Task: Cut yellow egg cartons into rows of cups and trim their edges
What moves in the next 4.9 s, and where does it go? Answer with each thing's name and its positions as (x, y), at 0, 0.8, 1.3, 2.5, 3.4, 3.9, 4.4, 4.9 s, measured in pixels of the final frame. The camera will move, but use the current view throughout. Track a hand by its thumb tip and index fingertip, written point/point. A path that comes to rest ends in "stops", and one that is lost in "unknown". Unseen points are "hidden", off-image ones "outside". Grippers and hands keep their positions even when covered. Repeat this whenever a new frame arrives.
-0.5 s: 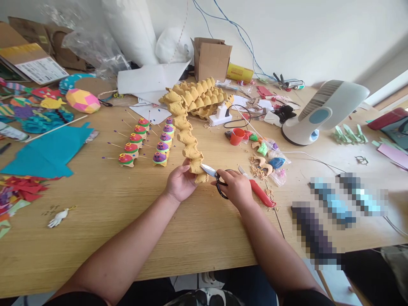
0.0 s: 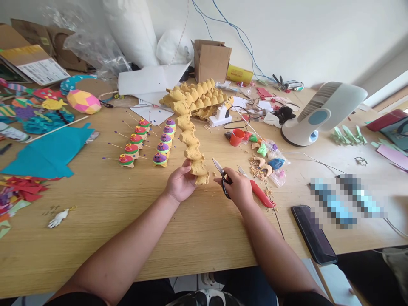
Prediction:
yellow egg carton strip: (189, 138) (176, 122) (176, 124) (180, 124) (191, 132) (192, 138) stops
black-handled scissors: (223, 175) (214, 179) (213, 179) (217, 178) stops
left hand: (192, 167)/(195, 152) (201, 169)/(194, 155) (204, 171)/(196, 157) (205, 173)/(198, 159) (200, 170)/(198, 156) (198, 168)/(199, 157) stops
right hand: (216, 177)/(220, 175) (212, 185)/(212, 175) (212, 186)/(211, 176) (213, 183)/(215, 175) (216, 182)/(217, 174) stops

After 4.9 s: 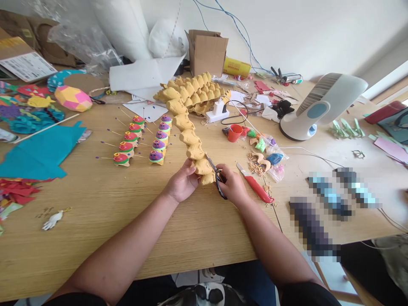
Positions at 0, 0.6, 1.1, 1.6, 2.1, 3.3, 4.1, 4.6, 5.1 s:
yellow egg carton strip: (188, 136) (188, 136) (195, 138) (201, 139) stops
right hand: (214, 180)/(213, 170) (215, 179)/(214, 172) (215, 179)/(215, 170) (215, 176)/(216, 168) (216, 173)/(218, 167) stops

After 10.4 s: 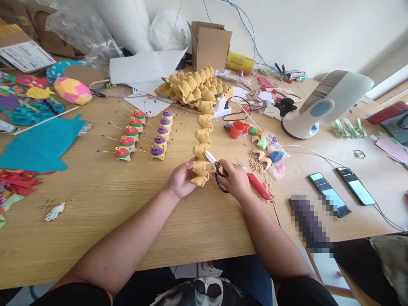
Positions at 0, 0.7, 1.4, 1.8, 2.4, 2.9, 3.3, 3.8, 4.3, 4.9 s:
yellow egg carton strip: (203, 136) (198, 134) (191, 124) (189, 126) (184, 125) (185, 125) (187, 127) (188, 128) (186, 130) (187, 133)
left hand: (197, 162)/(202, 156) (202, 162)/(204, 153) (206, 168)/(204, 154) (207, 168)/(206, 154) (208, 166)/(204, 153) (209, 167)/(207, 154) (209, 168)/(207, 155) (200, 161)/(202, 152) (200, 159)/(197, 149) (205, 164)/(199, 150)

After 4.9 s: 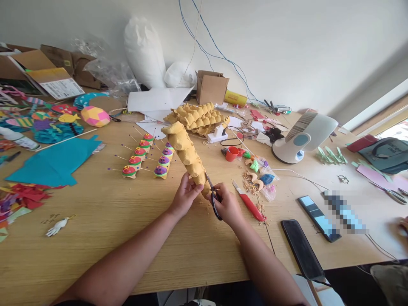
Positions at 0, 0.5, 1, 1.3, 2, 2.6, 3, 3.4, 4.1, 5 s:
yellow egg carton strip: (189, 156) (187, 155) (192, 162) (194, 164) (203, 168) (169, 156) (174, 157) (181, 155) stops
black-handled scissors: (213, 193) (215, 190) (222, 185) (222, 186) (220, 189) (221, 189) (219, 190) (212, 195) (215, 191) (215, 191)
left hand: (202, 184)/(198, 171) (198, 181)/(196, 171) (193, 175)/(197, 175) (192, 175)/(197, 175) (197, 178)/(209, 178) (201, 183)/(192, 170) (199, 184)/(190, 170) (198, 184)/(191, 167) stops
right hand: (207, 196)/(212, 192) (210, 192)/(214, 188) (217, 185)/(218, 183) (216, 187)/(216, 183) (210, 195)/(214, 186) (212, 191)/(218, 183) (216, 195)/(216, 187) (211, 199)/(210, 191) (211, 194)/(211, 188) (212, 194)/(213, 191)

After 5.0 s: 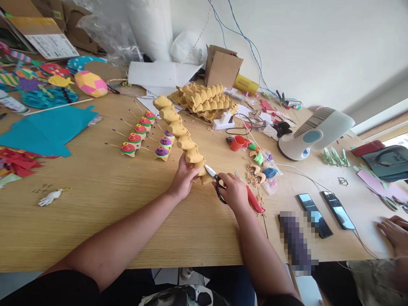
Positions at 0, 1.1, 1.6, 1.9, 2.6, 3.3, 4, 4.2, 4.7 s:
yellow egg carton strip: (183, 139) (190, 138) (203, 142) (208, 146) (208, 147) (205, 146) (190, 134) (191, 137) (190, 140)
black-handled scissors: (217, 179) (220, 179) (224, 177) (222, 179) (226, 177) (223, 176) (219, 179) stops
left hand: (201, 167)/(195, 152) (204, 168)/(197, 152) (208, 176)/(208, 158) (210, 179)/(212, 160) (210, 178)/(212, 160) (207, 176)/(209, 160) (211, 175)/(204, 159) (212, 178)/(206, 164) (213, 180)/(207, 166)
right hand: (214, 182)/(215, 179) (214, 181)/(217, 177) (217, 178)/(221, 174) (213, 181)/(219, 176) (216, 179)/(221, 173) (216, 178)/(221, 173) (212, 182)/(216, 177) stops

